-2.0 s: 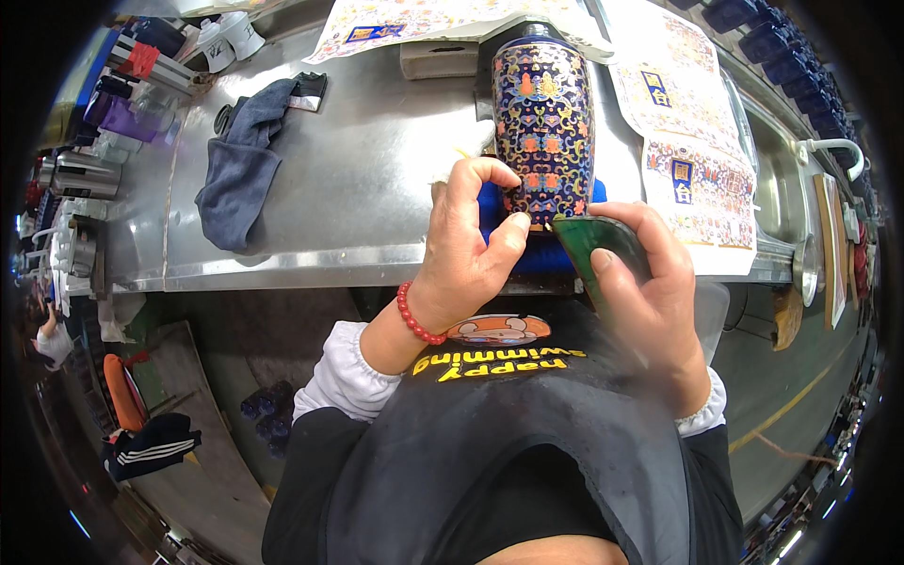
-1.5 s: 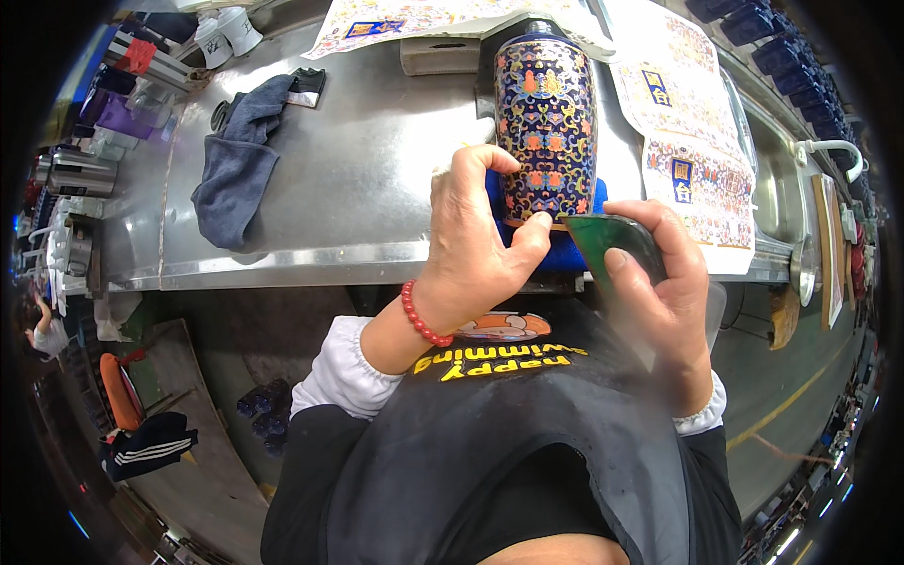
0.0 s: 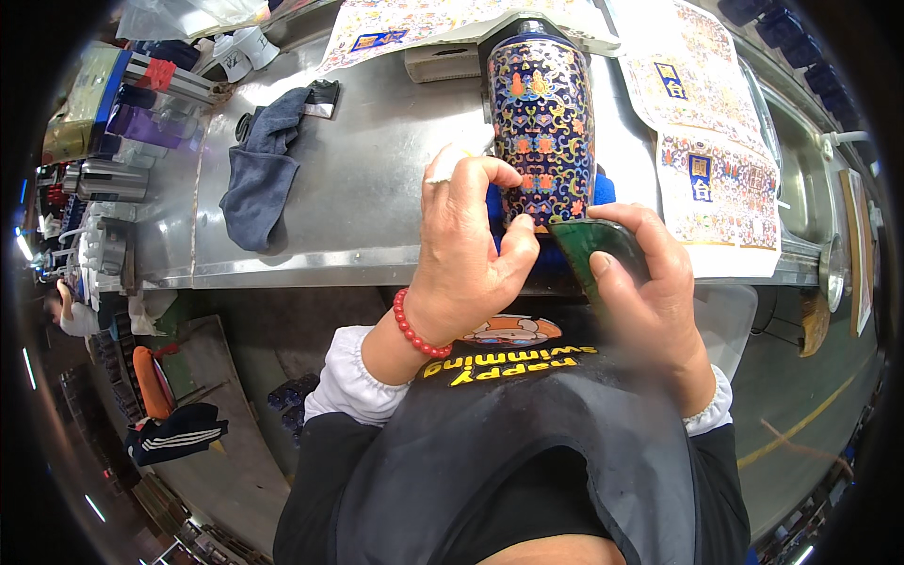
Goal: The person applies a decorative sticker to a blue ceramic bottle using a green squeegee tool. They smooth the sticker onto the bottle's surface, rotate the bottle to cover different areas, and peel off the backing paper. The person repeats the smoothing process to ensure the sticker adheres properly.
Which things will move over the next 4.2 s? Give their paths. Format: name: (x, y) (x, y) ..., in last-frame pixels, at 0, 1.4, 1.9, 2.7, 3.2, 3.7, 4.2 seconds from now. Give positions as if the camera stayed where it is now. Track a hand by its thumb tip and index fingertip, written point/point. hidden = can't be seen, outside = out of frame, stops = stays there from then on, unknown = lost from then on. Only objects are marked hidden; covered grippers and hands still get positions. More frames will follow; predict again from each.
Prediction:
green squeegee: (596, 250) (616, 243) hidden hidden hidden hidden hidden
left hand: (514, 229)/(507, 184) (520, 224)/(513, 181) (514, 269)/(519, 222) (511, 254)/(537, 224) (510, 257)/(543, 229) (540, 273)/(504, 181) (552, 268)/(507, 145)
right hand: (604, 263)/(594, 214) (619, 257)/(619, 208) (596, 270)/(553, 226) (599, 268)/(556, 232) (617, 265)/(579, 221) (604, 257)/(582, 200) (593, 247)/(577, 160)

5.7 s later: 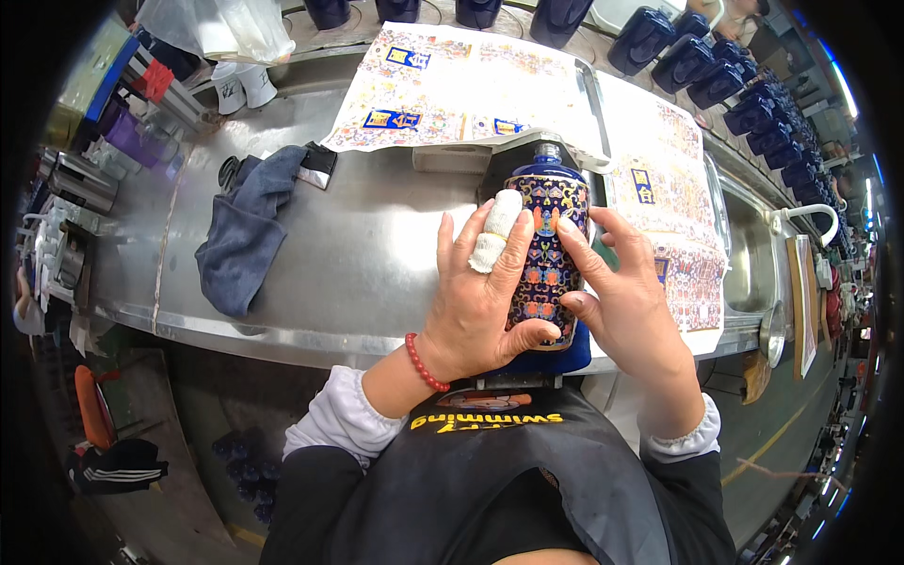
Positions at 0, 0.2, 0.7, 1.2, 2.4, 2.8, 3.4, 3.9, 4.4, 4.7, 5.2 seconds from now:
blue ceramic bottle with ornate decal: (545, 250) (546, 249) (554, 249) (549, 248) (554, 246) (564, 252) (547, 250) (548, 247) (559, 245) stops
green squeegee: (605, 250) (604, 248) hidden hidden hidden hidden hidden (608, 207) (606, 204) (606, 203) (634, 212)
left hand: (559, 344)/(522, 216) (560, 346)/(523, 217) (574, 342)/(545, 199) (571, 308)/(524, 184) (585, 289)/(535, 173) (596, 315)/(551, 180) (569, 286)/(526, 186) (575, 289)/(532, 187) (591, 300)/(551, 175) (581, 298)/(546, 182) (574, 257)/(545, 179)
right hand: (567, 299)/(561, 231) (567, 298)/(561, 229) (569, 299)/(574, 218) (566, 298)/(573, 219) unknown

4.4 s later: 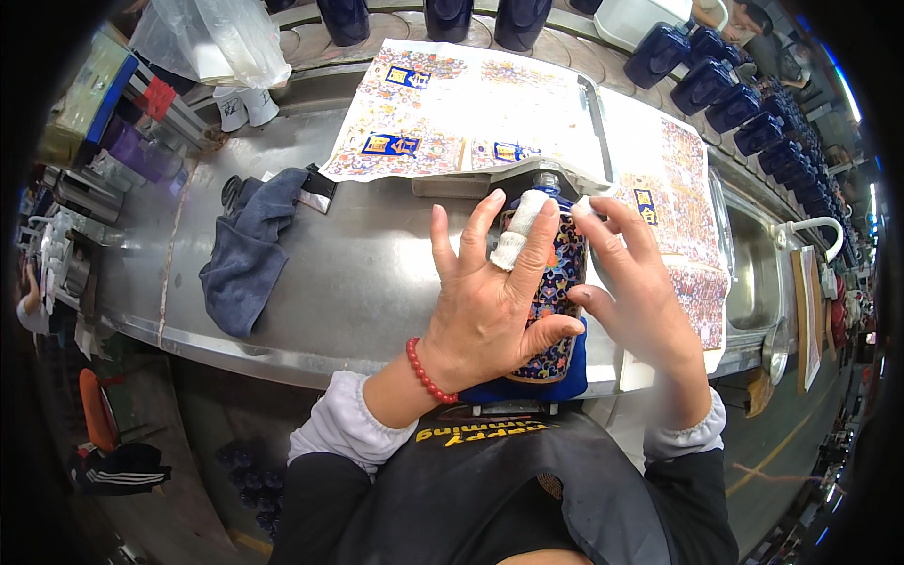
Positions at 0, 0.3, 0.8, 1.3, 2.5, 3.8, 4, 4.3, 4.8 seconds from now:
blue ceramic bottle with ornate decal: (555, 280) (549, 286) (551, 281) (551, 279) (551, 274) (542, 283) (542, 288) (548, 288) (537, 284)
green squeegee: (605, 237) (604, 235) (634, 242) (630, 244) (640, 261) (555, 379) (598, 284) (599, 279) (545, 309)
left hand: (585, 336)/(548, 209) (574, 336)/(543, 218) (569, 293)/(544, 211) (565, 288)/(537, 211) (562, 297)/(540, 222) (531, 388)/(490, 269) (548, 382)/(507, 258) (567, 380)/(529, 254) (537, 381)/(500, 284)
right hand: (582, 288)/(584, 217) (606, 242)/(612, 218) (631, 247)/(637, 223) (627, 247)/(632, 226) (636, 265)/(641, 244) (567, 356)/(560, 338) (599, 284)/(596, 271) (597, 277)/(599, 264) (566, 332)/(563, 319)

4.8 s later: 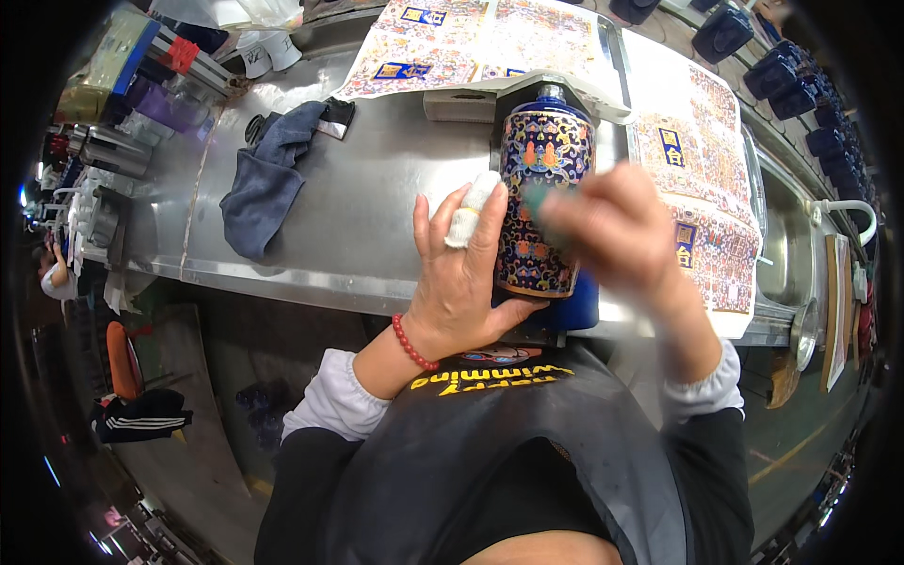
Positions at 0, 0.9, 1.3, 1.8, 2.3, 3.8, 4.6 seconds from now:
green squeegee: (541, 205) (618, 245) (610, 238) (616, 234) hidden hidden (567, 182)
left hand: (544, 306)/(501, 189) (557, 314)/(540, 234) (570, 315)/(564, 236) (589, 318)/(579, 223) (565, 321)/(518, 198) (543, 193)/(507, 136) (485, 247)/(482, 174)
right hand: (566, 235)/(559, 214) (611, 244)/(616, 233) (602, 237)/(609, 224) (609, 229)/(615, 219) (586, 257)/(553, 204) (609, 237)/(578, 177) (589, 222)/(566, 201)

